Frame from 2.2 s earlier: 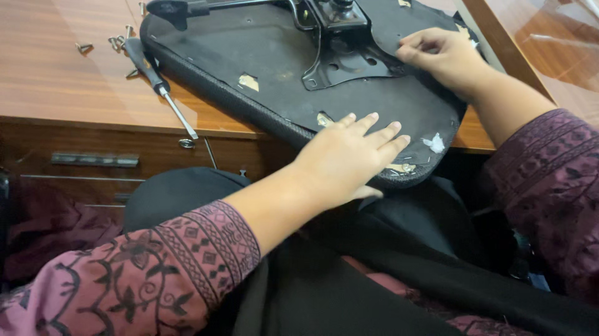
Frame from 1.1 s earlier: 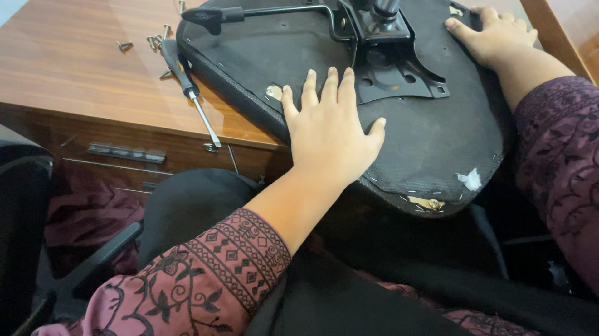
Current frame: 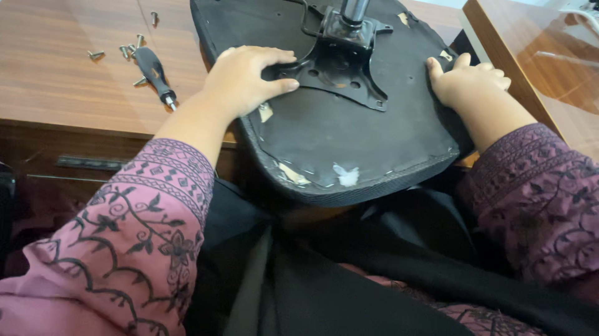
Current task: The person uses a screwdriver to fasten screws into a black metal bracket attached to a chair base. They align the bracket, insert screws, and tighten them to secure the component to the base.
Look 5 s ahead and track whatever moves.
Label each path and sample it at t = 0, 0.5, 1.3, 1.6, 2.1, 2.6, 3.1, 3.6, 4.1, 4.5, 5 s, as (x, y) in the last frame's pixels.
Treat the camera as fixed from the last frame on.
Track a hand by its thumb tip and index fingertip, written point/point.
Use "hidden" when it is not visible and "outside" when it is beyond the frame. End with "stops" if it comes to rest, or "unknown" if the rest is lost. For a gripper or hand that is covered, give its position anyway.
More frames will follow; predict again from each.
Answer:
black padded chair seat: (337, 84) (332, 88) (341, 94) (341, 94) (341, 94) (341, 94) (338, 100) (343, 98) (330, 86) (326, 82) (324, 83)
black metal bracket with lever and post: (343, 54) (337, 58) (340, 59) (344, 57) (350, 63) (364, 72) (370, 72) (372, 73) (357, 57) (350, 53) (351, 52)
left hand: (294, 84)/(291, 57) (275, 77)/(274, 61) (279, 78)/(265, 63) (284, 83)/(270, 70) (305, 98)/(286, 88) (337, 120)/(318, 101) (388, 215)/(366, 136) (375, 193)/(349, 140) (298, 112)/(287, 89) (270, 87)/(267, 62) (266, 74)/(264, 46)
right hand: (430, 60)/(467, 58) (431, 82)/(471, 80) (362, 104)/(371, 85) (369, 102)/(373, 85) (388, 100)/(383, 75) (404, 99)/(395, 77) (422, 67)/(434, 52) (436, 59)/(468, 80) (436, 66)/(475, 75) (434, 73)/(472, 86) (428, 79)/(464, 97)

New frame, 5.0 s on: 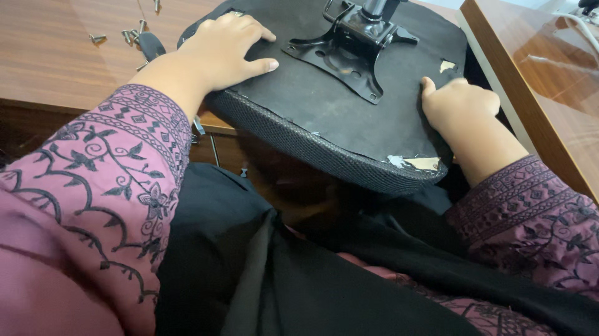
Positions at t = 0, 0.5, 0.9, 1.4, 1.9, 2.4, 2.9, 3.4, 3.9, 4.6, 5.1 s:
black padded chair seat: (332, 75) (326, 82) (326, 82) (326, 82) (326, 82) (326, 82) (326, 82) (326, 82) (320, 88) (315, 63) (317, 64)
black metal bracket with lever and post: (355, 49) (351, 50) (357, 56) (367, 65) (377, 75) (386, 84) (394, 95) (393, 94) (385, 92) (361, 72) (360, 71)
left hand: (271, 66)/(269, 38) (287, 63)/(288, 28) (294, 67)/(297, 43) (312, 85)/(309, 69) (324, 108)/(320, 88) (332, 123)/(332, 106) (356, 144)/(345, 125) (351, 139)/(345, 126) (337, 136)/(338, 120) (300, 99)/(300, 92) (300, 91)/(295, 94)
right hand: (427, 80)/(460, 99) (395, 80)/(395, 69) (397, 78)/(391, 76) (394, 98)/(395, 88) (401, 98)/(406, 97) (414, 110)/(421, 107) (423, 119)/(429, 113) (411, 107)/(428, 115) (407, 105)/(420, 113) (387, 86)/(398, 97) (382, 87)/(393, 90)

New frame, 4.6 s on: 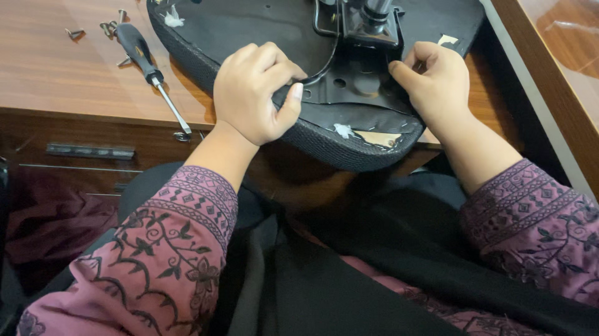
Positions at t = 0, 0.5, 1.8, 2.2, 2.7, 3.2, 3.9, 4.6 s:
black-handled screwdriver: (153, 77) (153, 77) (153, 77) (153, 77) (144, 52) (154, 90) (369, 61) (445, 35)
small silver screw: (124, 62) (124, 62) (124, 62) hidden hidden hidden hidden (383, 109)
left hand: (299, 88)/(299, 80) (299, 79)/(294, 82) (98, 21)/(91, 5) (137, 60)/(128, 53) (179, 72)/(161, 72) (175, 66)/(174, 83) (396, 37)/(391, 42) (379, 114)/(380, 105)
right hand: (393, 67)/(406, 79) (388, 68)/(399, 71) (392, 61)/(396, 68) (392, 60)/(397, 68) (391, 64)/(399, 69) (385, 67)/(396, 66) outside/(380, 16) outside

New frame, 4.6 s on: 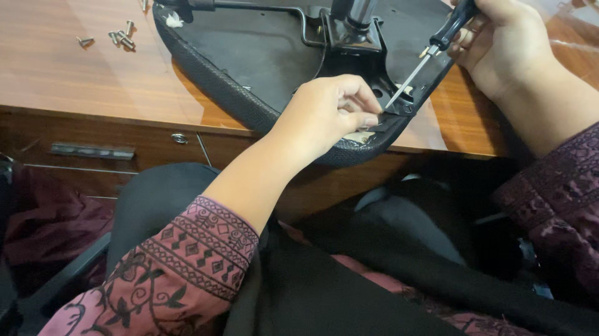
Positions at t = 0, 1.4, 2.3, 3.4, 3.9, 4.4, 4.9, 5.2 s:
black-handled screwdriver: (437, 45) (423, 41) (407, 32) (431, 51) (411, 61) stops
small silver screw: (380, 116) (366, 124) (367, 126) hidden (364, 135) stops
left hand: (376, 121)/(376, 112) (362, 127)/(364, 115) (368, 135)/(362, 125) (374, 134)/(373, 117) (370, 140)/(377, 118) (369, 134)/(374, 117) (366, 134)/(378, 113) (369, 138)/(376, 114)
right hand: outside/(467, 8) outside/(473, 12) (424, 19)/(406, 2) (440, 28)/(432, 41) (415, 41)/(409, 48) (414, 44)/(407, 52) (413, 44)/(407, 50) (414, 41)/(407, 45)

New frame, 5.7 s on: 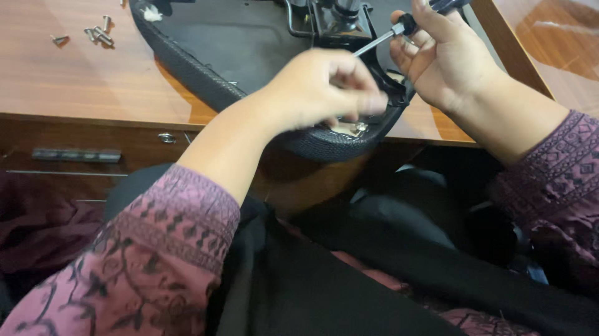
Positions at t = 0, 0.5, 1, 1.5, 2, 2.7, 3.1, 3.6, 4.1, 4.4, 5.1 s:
black-handled screwdriver: (404, 26) (402, 24) (399, 31) (394, 33) (392, 41) (385, 48) stops
left hand: (377, 107)/(371, 95) (349, 66)/(349, 55) (341, 46)/(336, 40) (367, 142)/(358, 125) (367, 145)/(362, 121) (365, 142)/(365, 125) (366, 147)/(373, 125) (359, 140)/(370, 124) (357, 141)/(369, 126) (363, 144)/(369, 124) (363, 143)/(373, 124)
right hand: (422, 3)/(419, 3) outside (421, 9)/outside (415, 15)/(425, 1) (410, 23)/(409, 28) (402, 33)/(393, 38) (399, 34)/(390, 40) stops

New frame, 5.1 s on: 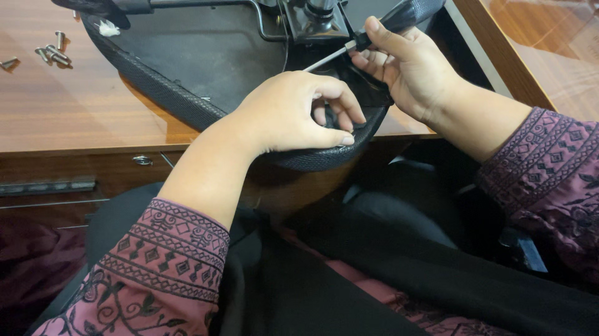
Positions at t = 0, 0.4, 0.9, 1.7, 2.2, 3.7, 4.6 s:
left hand: (346, 144)/(355, 123) (348, 139)/(355, 126) (348, 140)/(355, 125) (346, 144)/(359, 118) (345, 144)/(360, 119) (284, 70)/(270, 79) (297, 84)/(273, 86)

